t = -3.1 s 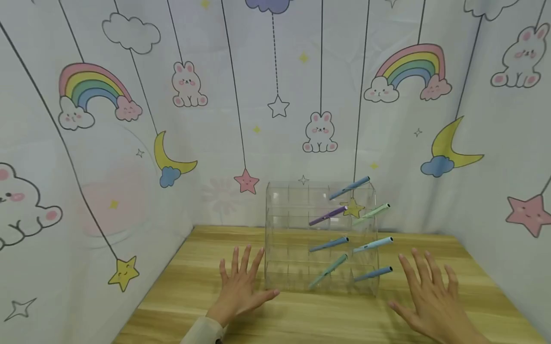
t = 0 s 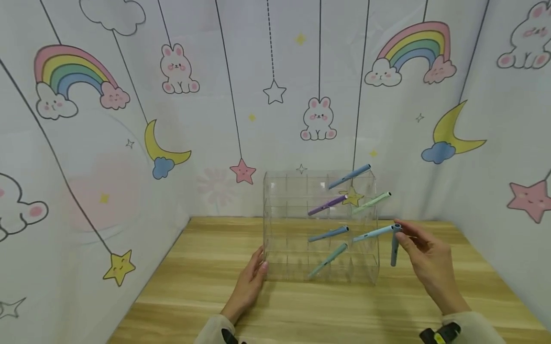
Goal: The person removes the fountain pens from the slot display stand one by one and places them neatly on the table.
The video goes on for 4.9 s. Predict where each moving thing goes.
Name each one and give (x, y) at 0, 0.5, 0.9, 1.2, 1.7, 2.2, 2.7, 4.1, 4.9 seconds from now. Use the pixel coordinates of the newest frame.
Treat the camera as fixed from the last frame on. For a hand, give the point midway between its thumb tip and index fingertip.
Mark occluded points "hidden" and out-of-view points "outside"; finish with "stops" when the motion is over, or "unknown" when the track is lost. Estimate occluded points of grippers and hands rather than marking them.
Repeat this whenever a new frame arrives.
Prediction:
blue fountain pen: (395, 247) (401, 250) (403, 257) (401, 262) (400, 270) (398, 274) (398, 281) (396, 285) (395, 285)
right hand: (389, 227) (395, 228) (397, 227) (394, 232) (388, 240) (388, 244) (384, 252) (380, 258) (388, 234)

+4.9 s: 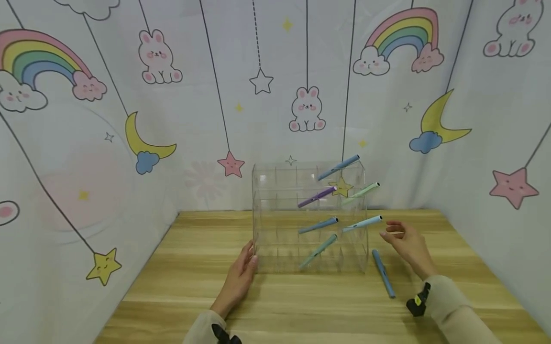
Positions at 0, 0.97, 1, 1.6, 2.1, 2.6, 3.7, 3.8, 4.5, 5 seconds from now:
blue fountain pen: (338, 168) (338, 168) (338, 168) (338, 168) (338, 168) (338, 168) (341, 164) (343, 163) (365, 155) (380, 161)
right hand: (377, 225) (383, 174) (383, 173) (370, 160) (360, 157) (350, 159) (349, 159) (350, 159) (373, 149) (386, 148)

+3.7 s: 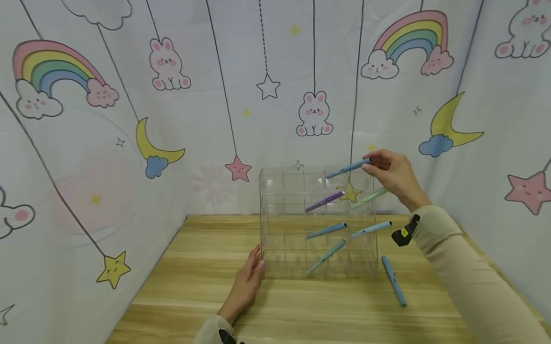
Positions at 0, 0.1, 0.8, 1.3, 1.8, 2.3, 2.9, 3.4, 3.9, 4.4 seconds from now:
blue fountain pen: (349, 168) (350, 167) (373, 159) (388, 164) (403, 173) (403, 204) (389, 230) (389, 230) (389, 230) hidden
right hand: (357, 162) (358, 163) (381, 152) (395, 151) (407, 157) (406, 169) (405, 181) (388, 199) (376, 211) (378, 221)

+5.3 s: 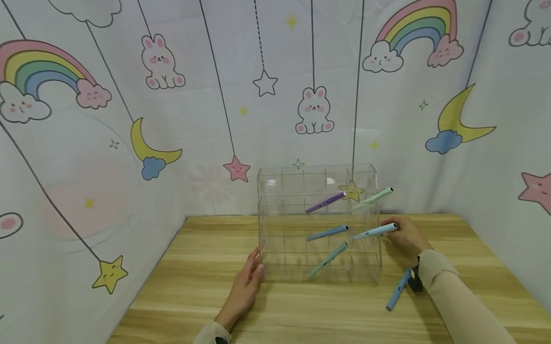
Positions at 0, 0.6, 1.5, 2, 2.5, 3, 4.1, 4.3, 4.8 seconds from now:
blue fountain pen: hidden (385, 236) (414, 248) (411, 270) (400, 270) (409, 280) (407, 290) stops
right hand: (375, 229) (378, 235) (401, 236) (403, 251) (392, 249) (398, 258) (394, 268) (394, 267) (397, 230)

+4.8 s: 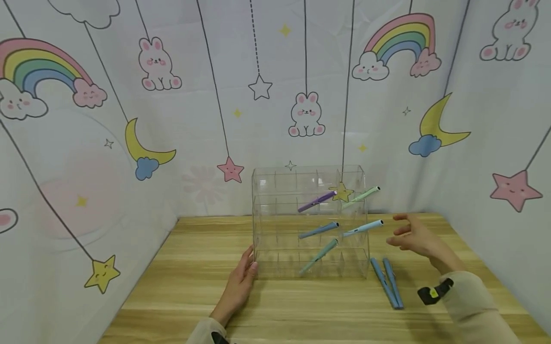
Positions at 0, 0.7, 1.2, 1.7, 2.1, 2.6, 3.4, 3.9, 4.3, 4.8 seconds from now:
pale green fountain pen: (362, 197) (362, 197) (362, 197) (358, 194) (361, 191) (367, 188) (389, 198) (394, 207) (401, 218) (411, 232)
right hand: (384, 227) (369, 194) (354, 188) (355, 185) (364, 180) (372, 176) (389, 176) (394, 185) (399, 194) (402, 205)

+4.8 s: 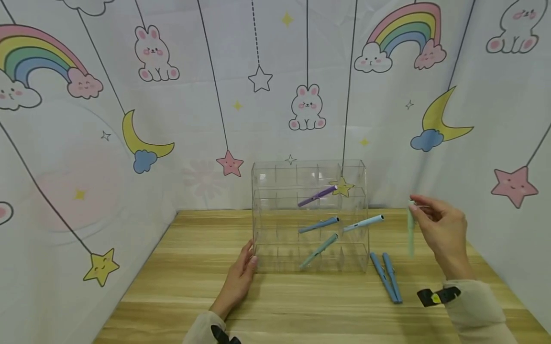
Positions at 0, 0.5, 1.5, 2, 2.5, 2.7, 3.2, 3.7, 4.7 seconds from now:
pale green fountain pen: (412, 228) (410, 246) (403, 269) (404, 273) stops
right hand: (403, 201) (400, 215) (392, 238) (390, 243) (387, 249) (388, 249) (390, 245) (389, 225) (370, 207)

